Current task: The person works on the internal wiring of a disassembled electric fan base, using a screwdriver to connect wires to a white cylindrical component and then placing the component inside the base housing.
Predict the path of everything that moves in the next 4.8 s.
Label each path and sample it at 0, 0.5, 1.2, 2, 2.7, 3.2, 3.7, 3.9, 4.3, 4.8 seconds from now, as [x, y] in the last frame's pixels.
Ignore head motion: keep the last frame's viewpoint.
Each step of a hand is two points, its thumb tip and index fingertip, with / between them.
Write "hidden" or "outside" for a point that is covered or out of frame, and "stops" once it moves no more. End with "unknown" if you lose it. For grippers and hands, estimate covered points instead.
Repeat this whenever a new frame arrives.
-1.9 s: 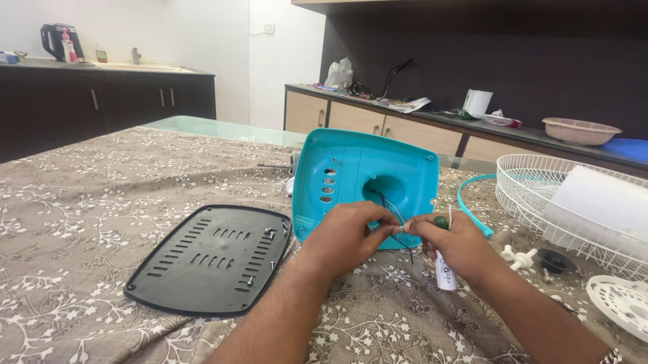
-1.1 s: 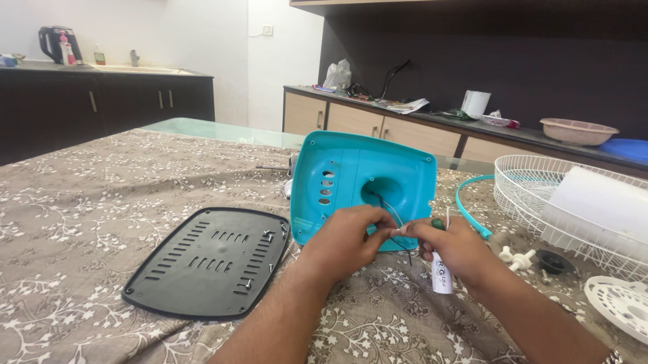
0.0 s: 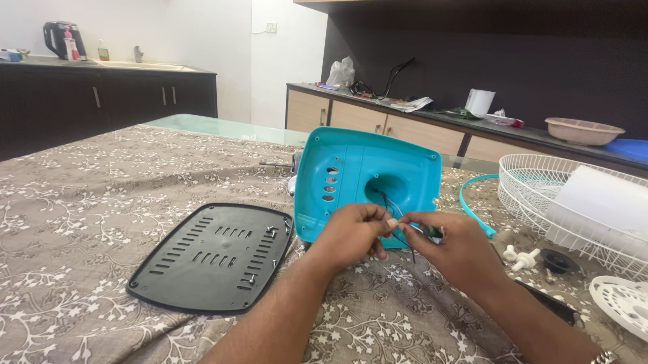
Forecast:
white cylindrical capacitor: [445, 270] [445, 272] [445, 271] [428, 273] [421, 269] [426, 268] [428, 263] [427, 263] [433, 263] [433, 266]
green-handled screwdriver: [432, 232] [437, 221] [440, 220] [428, 228] [423, 230] [423, 227] [426, 224] stops
left hand: [395, 221]/[394, 229] [393, 227]/[396, 219] [397, 233]/[394, 216] [396, 238]/[400, 221] [385, 221]/[385, 206] [384, 219]/[393, 201] [386, 213]/[389, 217] [384, 212]/[389, 217] [389, 224]/[390, 205] [389, 225]/[387, 221]
right hand: [405, 233]/[404, 223] [410, 227]/[412, 242] [414, 225]/[407, 236] [400, 233]/[406, 226] [398, 226]/[398, 222] [403, 227]/[402, 223] [399, 224]/[398, 224] [400, 223]/[400, 223] stops

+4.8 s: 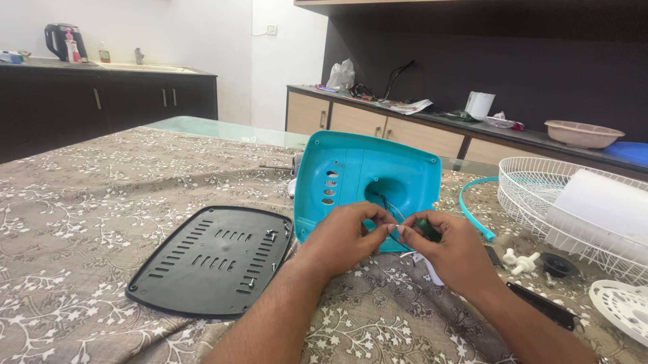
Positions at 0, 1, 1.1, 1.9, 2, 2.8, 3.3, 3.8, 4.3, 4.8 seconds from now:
white cylindrical capacitor: [433, 271] [439, 268] [442, 266] [434, 274] [435, 276] [439, 281] [422, 270] [437, 285] [426, 265] [435, 281]
green-handled screwdriver: [427, 230] [438, 221] [443, 217] [429, 221] [429, 222] [428, 228] [430, 234] [433, 230] [426, 232] [431, 226]
left hand: [390, 230]/[387, 227] [377, 215]/[377, 209] [378, 218]/[378, 213] [391, 225]/[389, 220] [396, 232]/[395, 217] [398, 244]/[395, 234] [396, 235]/[394, 240] [399, 240]/[404, 228] [392, 230]/[390, 236] [397, 235]/[397, 226]
right hand: [403, 231]/[403, 232] [416, 222]/[412, 224] [423, 217]/[418, 223] [415, 225]/[407, 232] [414, 225]/[406, 233] [409, 233]/[410, 249] [406, 236]/[406, 233] [415, 234]/[407, 247] [403, 235]/[405, 235] [412, 229]/[407, 241]

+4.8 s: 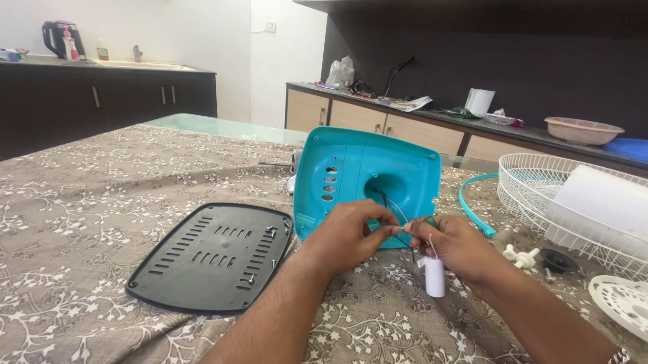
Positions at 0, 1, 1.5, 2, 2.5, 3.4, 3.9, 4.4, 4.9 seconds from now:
white cylindrical capacitor: [434, 277] [430, 278] [428, 278] [427, 262] [423, 273] [415, 253] [434, 277] stops
right hand: [412, 225]/[407, 238] [405, 230]/[404, 229] [413, 227]/[410, 240] [403, 224]/[403, 225] [405, 221]/[399, 229] [406, 230]/[403, 226] [413, 227]/[411, 238] [409, 222]/[411, 235] [405, 227]/[403, 222]

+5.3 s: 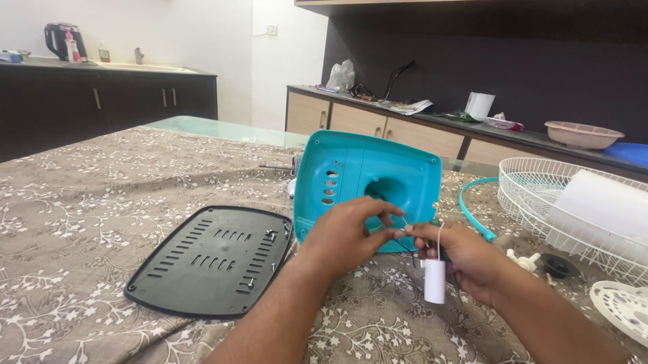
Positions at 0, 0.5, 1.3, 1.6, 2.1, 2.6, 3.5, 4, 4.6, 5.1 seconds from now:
white cylindrical capacitor: [434, 281] [412, 257] [428, 265] [431, 281] [424, 267] [433, 281] [429, 280] [437, 263] [423, 258] [434, 280]
green-handled screwdriver: [446, 257] [429, 227] [428, 228] [439, 225] [430, 232] [439, 222] [436, 226] [438, 225] [437, 228] [443, 223]
left hand: [396, 236]/[397, 215] [396, 218]/[394, 223] [397, 223]/[392, 226] [398, 234]/[396, 226] [397, 228]/[392, 231] [396, 230]/[398, 224] [397, 231]/[395, 226] [404, 226]/[396, 226] [399, 234]/[389, 226] [400, 235]/[397, 221]
right hand: [414, 226]/[415, 241] [405, 229]/[407, 221] [405, 232]/[408, 229] [413, 228]/[411, 240] [406, 232]/[402, 231] [413, 227]/[411, 239] [414, 227]/[408, 238] [416, 226]/[412, 227] [412, 229]/[409, 230] [417, 229]/[414, 241]

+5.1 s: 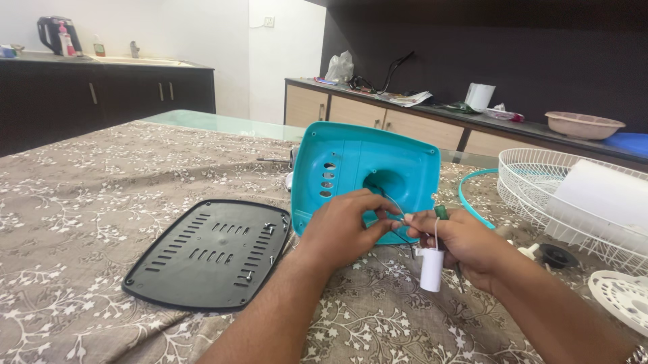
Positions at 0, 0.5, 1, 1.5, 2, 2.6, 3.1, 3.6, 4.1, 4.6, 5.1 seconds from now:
white cylindrical capacitor: [431, 270] [430, 264] [411, 258] [401, 225] [395, 208] [377, 207] [388, 213] [401, 237] [392, 241] [403, 252] [402, 252]
green-handled screwdriver: [441, 213] [432, 217] [443, 208] [458, 216] [428, 246] [428, 246] [428, 246] hidden hidden hidden hidden
left hand: [397, 225]/[394, 211] [396, 211]/[395, 210] [416, 263]/[408, 240] [402, 213]/[397, 210] [398, 201]/[388, 190] [388, 203]/[375, 180] [397, 218]/[385, 201] [405, 227]/[396, 213] [387, 198]/[389, 188] [399, 201]/[403, 200] [398, 201]/[395, 192]
right hand: [414, 219]/[412, 232] [403, 217]/[401, 216] [423, 195]/[418, 206] [447, 225]/[462, 195] [444, 189]/[444, 190] [414, 224]/[422, 223] [411, 219]/[419, 210] [412, 206]/[403, 209] [417, 204]/[406, 193] [418, 201]/[409, 206] [416, 199]/[404, 203]

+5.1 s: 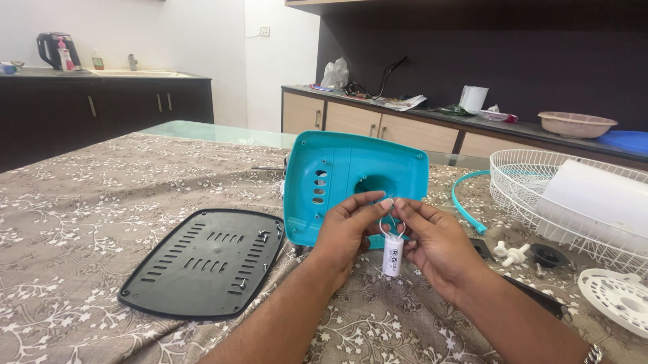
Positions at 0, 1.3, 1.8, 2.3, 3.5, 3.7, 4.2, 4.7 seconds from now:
white cylindrical capacitor: [392, 256] [397, 257] [404, 258] [414, 258] [431, 265] stops
left hand: [385, 206]/[383, 197] [379, 210]/[379, 209] [381, 208]/[379, 207] [386, 212]/[385, 200] [378, 217]/[381, 226] [377, 224]/[379, 213] [376, 227]/[382, 220] [378, 229]/[372, 229]
right hand: [404, 203]/[393, 208] [387, 224]/[381, 217] [393, 214]/[382, 221] [401, 210]/[393, 222] [387, 224]/[388, 219] [396, 215]/[390, 225] [397, 223]/[391, 234] [391, 231]/[386, 240]

